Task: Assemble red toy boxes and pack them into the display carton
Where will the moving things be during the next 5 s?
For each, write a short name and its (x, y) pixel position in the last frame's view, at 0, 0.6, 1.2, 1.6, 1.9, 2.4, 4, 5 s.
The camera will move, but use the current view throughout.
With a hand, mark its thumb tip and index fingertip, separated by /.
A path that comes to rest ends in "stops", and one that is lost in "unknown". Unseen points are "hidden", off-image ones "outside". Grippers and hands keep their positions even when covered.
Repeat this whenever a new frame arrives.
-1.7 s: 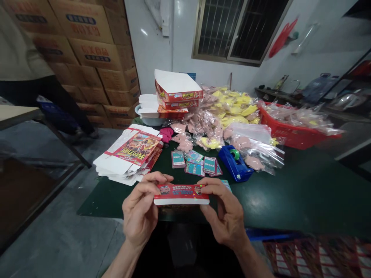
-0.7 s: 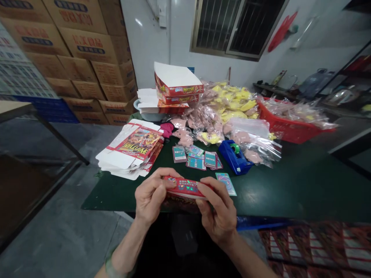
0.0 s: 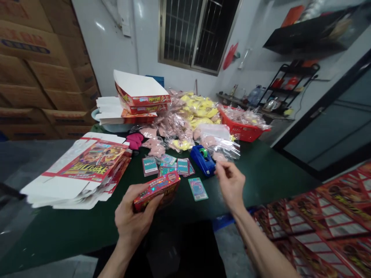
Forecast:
red toy box: (158, 193) (157, 193) (158, 194) (157, 193) (158, 194) (155, 199) (165, 210) (272, 181)
strip of clear tape: hidden hidden (216, 169) (213, 177) (201, 183) (167, 190) hidden hidden
left hand: (156, 195)/(144, 187) (159, 195)/(148, 186) (159, 195)/(148, 185) (156, 196)/(149, 187) (155, 195)/(149, 189) (156, 198)/(146, 187) (141, 214)/(152, 196) unknown
right hand: (215, 166)/(213, 164) (212, 156)/(212, 158) (217, 163)/(216, 163) (214, 172)/(213, 173) (205, 187)/(202, 181) (165, 191)/(180, 167) (182, 210)/(182, 194) (273, 176)/(279, 179)

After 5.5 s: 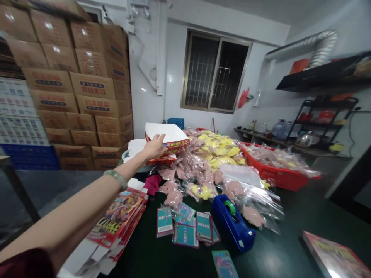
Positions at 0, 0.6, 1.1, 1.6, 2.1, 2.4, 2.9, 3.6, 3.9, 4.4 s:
red toy box: (336, 260) outside hidden outside outside outside outside outside outside outside
red and white display carton: (167, 135) (204, 100) outside outside outside outside outside stops
red toy box: (113, 216) (113, 216) (113, 216) (113, 216) (113, 216) (113, 216) (113, 216) (106, 218) (106, 221) (158, 276)
left hand: (167, 148)/(166, 138) (194, 132)/(186, 135) outside outside outside outside outside/(268, 265) (122, 228)/(112, 206) (120, 232)/(98, 201) (159, 266)/(145, 229)

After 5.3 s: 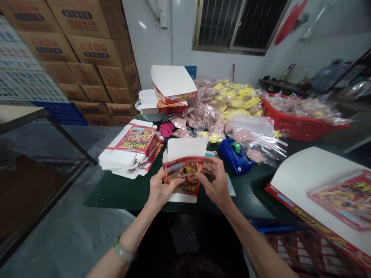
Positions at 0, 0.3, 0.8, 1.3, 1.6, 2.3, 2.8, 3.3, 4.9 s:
red toy box: (184, 171) (182, 179) (179, 182) (192, 178) (194, 180) (188, 178) (185, 179) (187, 175) (191, 168)
left hand: (182, 178)/(176, 172) (181, 186)/(170, 167) (163, 170)/(163, 161) (170, 176)/(177, 176) (183, 178)/(184, 175) (187, 191)/(184, 175) (185, 184)/(181, 173) (182, 183)/(186, 178) (183, 174)/(175, 161)
right hand: (196, 172)/(204, 159) (201, 180)/(201, 166) (211, 175)/(210, 161) (211, 184)/(206, 175) (209, 183)/(208, 176) (208, 183)/(204, 173) (205, 181)/(204, 169) (204, 181)/(203, 169) (244, 152)/(244, 154)

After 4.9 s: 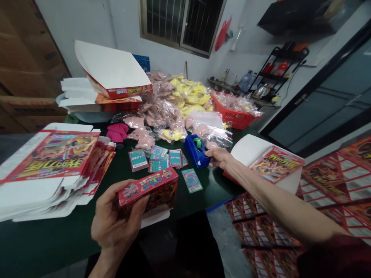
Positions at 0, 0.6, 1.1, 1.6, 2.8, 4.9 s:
red toy box: (150, 195) (150, 195) (153, 198) (152, 202) (151, 199) hidden
strip of clear tape: hidden (209, 162) (208, 172) (163, 200) hidden hidden
left hand: (145, 192)/(130, 180) (144, 194)/(129, 181) (144, 198)/(129, 188) (146, 203)/(133, 189) (144, 201)/(146, 182) unknown
right hand: (205, 147)/(205, 149) (209, 157)/(209, 163) (205, 170)/(204, 175) (166, 197)/(188, 162) (169, 204)/(167, 193) (166, 102)/(168, 100)

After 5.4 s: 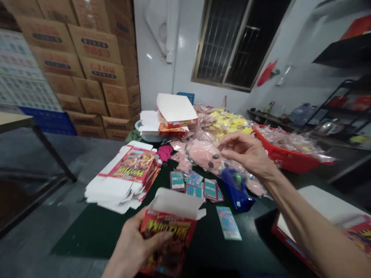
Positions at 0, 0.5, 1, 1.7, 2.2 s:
red toy box: (169, 234) (174, 255) (185, 243) (184, 234) (190, 224)
bagged pink toy: (205, 155) (207, 219) (196, 212) (197, 225) (203, 208)
left hand: (177, 235)/(170, 220) (184, 247)/(179, 226) (190, 238)/(181, 225) (191, 242)/(180, 228) (195, 238)/(183, 221)
right hand: (220, 155)/(220, 148) (222, 204)/(224, 216) (206, 223)/(202, 225) (220, 201)/(223, 161) (226, 201)/(217, 210)

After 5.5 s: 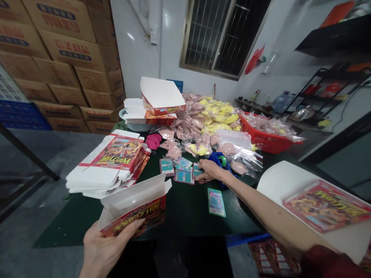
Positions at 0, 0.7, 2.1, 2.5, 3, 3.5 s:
red toy box: hidden (137, 209) (163, 215) (160, 218) (170, 210) (175, 212)
teal trading card: (198, 171) (197, 171) (170, 202) hidden hidden hidden
right hand: (196, 180)/(201, 171) (197, 175)/(198, 178) (198, 189)/(174, 194) (173, 215)/(164, 208) (187, 205)/(200, 184) (197, 205)/(190, 202)

